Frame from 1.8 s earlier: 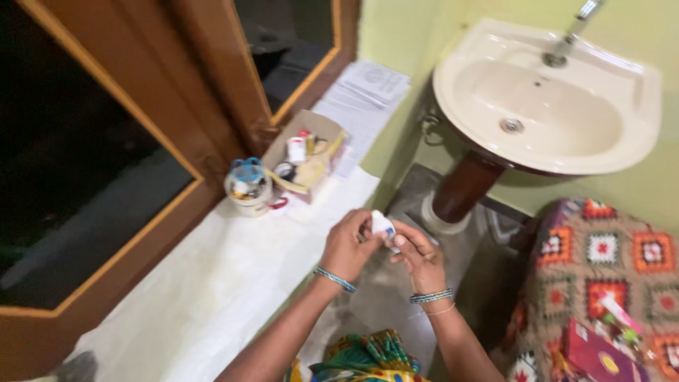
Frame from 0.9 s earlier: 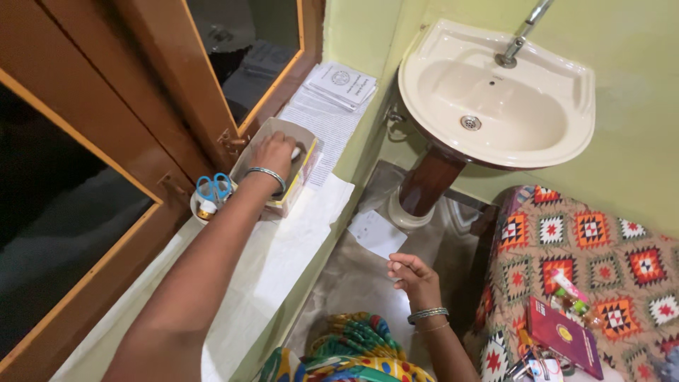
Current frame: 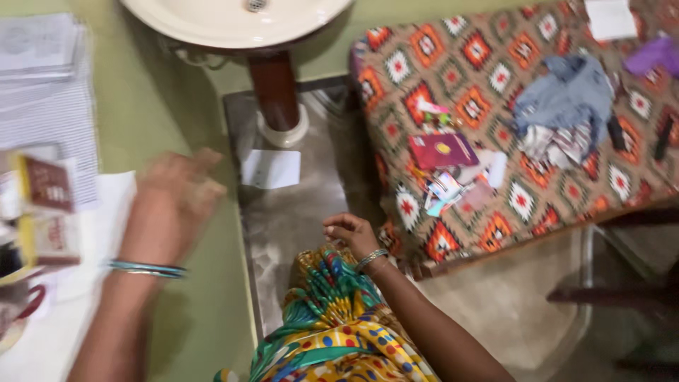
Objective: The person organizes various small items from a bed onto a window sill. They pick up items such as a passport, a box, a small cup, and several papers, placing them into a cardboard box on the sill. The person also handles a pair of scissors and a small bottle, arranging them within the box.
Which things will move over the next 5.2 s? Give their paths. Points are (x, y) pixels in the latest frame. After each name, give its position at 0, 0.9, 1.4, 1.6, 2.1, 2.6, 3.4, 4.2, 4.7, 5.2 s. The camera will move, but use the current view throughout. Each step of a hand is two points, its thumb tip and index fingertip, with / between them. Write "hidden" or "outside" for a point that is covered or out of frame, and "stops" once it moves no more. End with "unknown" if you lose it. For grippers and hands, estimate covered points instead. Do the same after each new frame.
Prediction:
green tape roll: hidden hidden hidden (459, 180) (411, 155) (256, 193) outside (31, 252) (14, 243) (18, 263)
left hand: (215, 190)/(210, 160) (436, 220)/(442, 204) (416, 223)/(417, 209) (410, 226)/(411, 212) (396, 186)/(384, 173) (276, 202)/(270, 200) outside (44, 248)/(57, 234) (44, 235)/(46, 232) (35, 237)/(41, 226)
right hand: (331, 228)/(327, 224) (456, 202)/(455, 201) (445, 184)/(455, 185) (459, 183)/(466, 184) (419, 166)/(417, 157) (285, 187)/(271, 172) (211, 216)/(204, 208) (278, 208)/(273, 202) (287, 207)/(282, 201) (289, 209)/(284, 202)

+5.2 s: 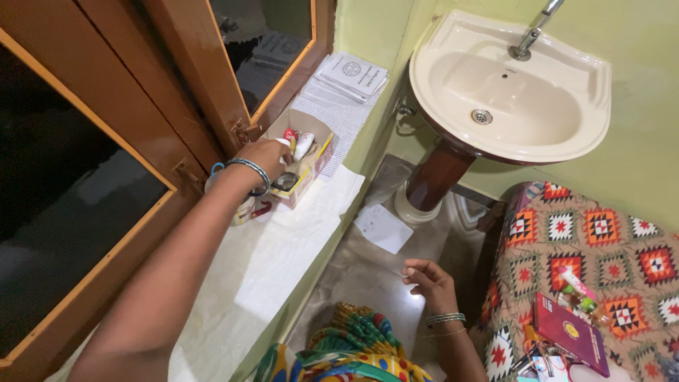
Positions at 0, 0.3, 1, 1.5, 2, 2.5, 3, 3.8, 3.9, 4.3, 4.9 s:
white card of black hairpins: (550, 368) (550, 368) (550, 368) (550, 368) (550, 368) (543, 372) (558, 378) (346, 193) (312, 167) hidden hidden
left hand: (283, 168)/(287, 165) (278, 166)/(287, 161) (452, 369)/(465, 355) outside outside outside (497, 381)/(498, 365) (336, 201)/(327, 194) (298, 177)/(294, 170) (277, 166)/(281, 160) (278, 176)/(268, 166)
right hand: (410, 271)/(409, 263) (412, 275)/(411, 269) (452, 357)/(450, 351) outside outside outside outside (426, 264)/(419, 257) (424, 266)/(418, 259) (454, 283)/(449, 277) (467, 299)/(461, 293)

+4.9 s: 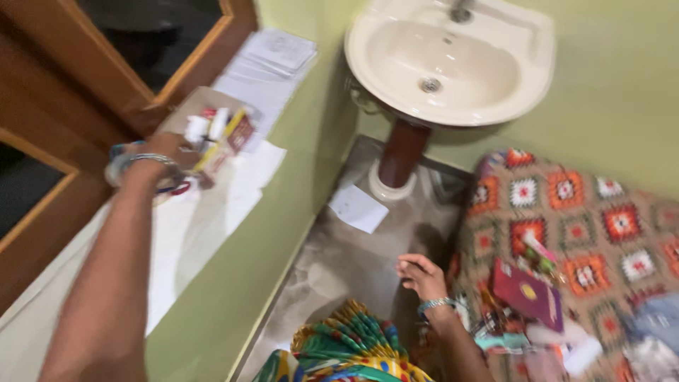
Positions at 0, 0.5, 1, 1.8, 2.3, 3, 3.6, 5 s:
maroon 2021 diary: (527, 294) (527, 294) (527, 294) (533, 309) (540, 304) (502, 326) (455, 260) (345, 321)
left hand: (199, 159)/(190, 150) (415, 288)/(420, 274) outside (445, 361)/(446, 354) (438, 358)/(440, 350) (426, 330)/(433, 350) (372, 282)/(402, 280) (280, 224)/(261, 202)
right hand: (406, 264)/(402, 260) (442, 328)/(441, 324) outside/(473, 381) (525, 337)/(522, 342) (536, 320)/(535, 325) (483, 357)/(483, 360) (481, 279)/(473, 270) (382, 312)/(383, 311)

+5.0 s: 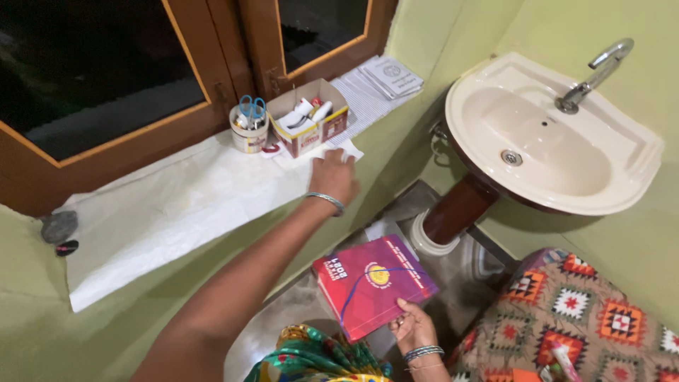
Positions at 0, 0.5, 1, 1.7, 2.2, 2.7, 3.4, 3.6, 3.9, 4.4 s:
small white bottle with blue label: (321, 111) (321, 111) (321, 111) (321, 111) (321, 111) (321, 111) (340, 119) (326, 143) (300, 169) (281, 141)
white card of black hairpins: (296, 122) (296, 122) (296, 122) (296, 122) (296, 122) (296, 122) (309, 113) (289, 138) (257, 164) (237, 145)
maroon 2021 diary: (375, 284) (373, 199) (354, 159) (397, 140) (395, 125) (385, 114) (410, 121) (403, 117) (367, 95) (286, 52)
small cup holding blue scissors: (249, 127) (256, 121) (227, 135) (227, 141) stops
small red tassel: (271, 149) (271, 149) (271, 149) hidden hidden (217, 183) (234, 177) stops
open cardboard box: (308, 118) (308, 118) (308, 118) (308, 118) (308, 118) (308, 118) (325, 116) (308, 140) (274, 167) (252, 144)
left hand: (358, 184)/(351, 161) (255, 139)/(246, 123) (220, 149)/(209, 138) (297, 141)/(287, 118) (272, 157)/(275, 154) (257, 158)/(257, 142) (300, 134)/(291, 131) (274, 159)/(262, 156) (241, 185)/(227, 185) (223, 173)/(212, 176)
right hand: (403, 302)/(403, 302) (410, 235)/(412, 230) (398, 200)/(401, 195) (435, 186)/(435, 180) (430, 174)/(432, 171) (422, 165)/(422, 162) (445, 175)/(445, 175) (438, 173)/(440, 171) (407, 154)/(409, 153) (329, 123)/(332, 129)

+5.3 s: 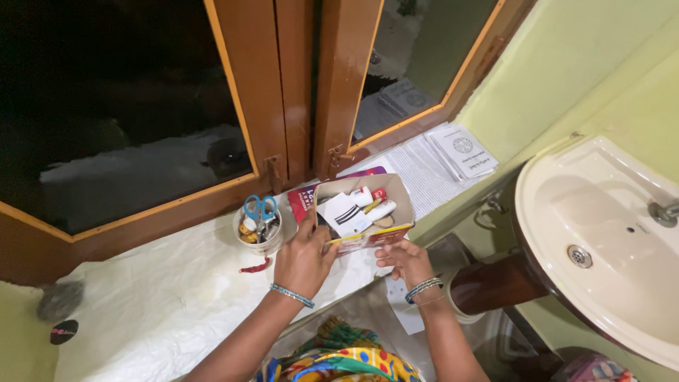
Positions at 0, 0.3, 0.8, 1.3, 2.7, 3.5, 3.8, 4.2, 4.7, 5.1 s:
small white bottle with blue label: (381, 210) (372, 206) (362, 223) stops
white card of black hairpins: (345, 214) (337, 213) (326, 231) stops
open cardboard box: (363, 212) (354, 210) (346, 205) (342, 230) stops
small white cord: hidden hidden hidden hidden outside outside outside outside (449, 326) (373, 250)
left hand: (337, 245)/(324, 242) (330, 244)/(317, 232) (327, 255)/(319, 231) (378, 345)/(384, 309) outside outside outside outside (430, 350)/(427, 324) (348, 274)/(349, 249)
right hand: (389, 249)/(383, 248) (385, 245)/(383, 244) (374, 229)/(387, 222) (405, 301)/(413, 288) outside outside outside outside (447, 314)/(449, 292) (388, 234)/(392, 219)

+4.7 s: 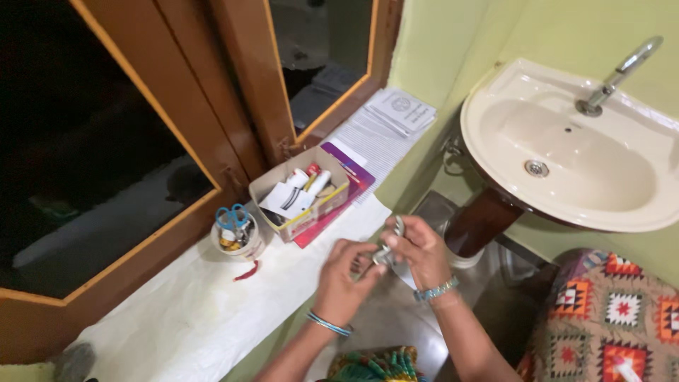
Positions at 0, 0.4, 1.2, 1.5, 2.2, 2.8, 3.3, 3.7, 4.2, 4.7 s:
small white cord: (388, 242) (296, 192) hidden hidden hidden hidden hidden hidden hidden hidden
small flat beige packet: outside outside outside outside outside outside outside outside (478, 313) (328, 192)
left hand: (381, 269)/(373, 248) (286, 222)/(280, 200) (347, 266)/(342, 237) (454, 372)/(462, 342) outside outside outside outside (466, 315)/(463, 301) (318, 198)/(323, 190)
right hand: (392, 238)/(391, 220) (318, 181)/(319, 168) (363, 233)/(351, 226) (457, 339)/(451, 330) outside outside outside outside (514, 361)/(511, 355) (468, 339)/(465, 334)

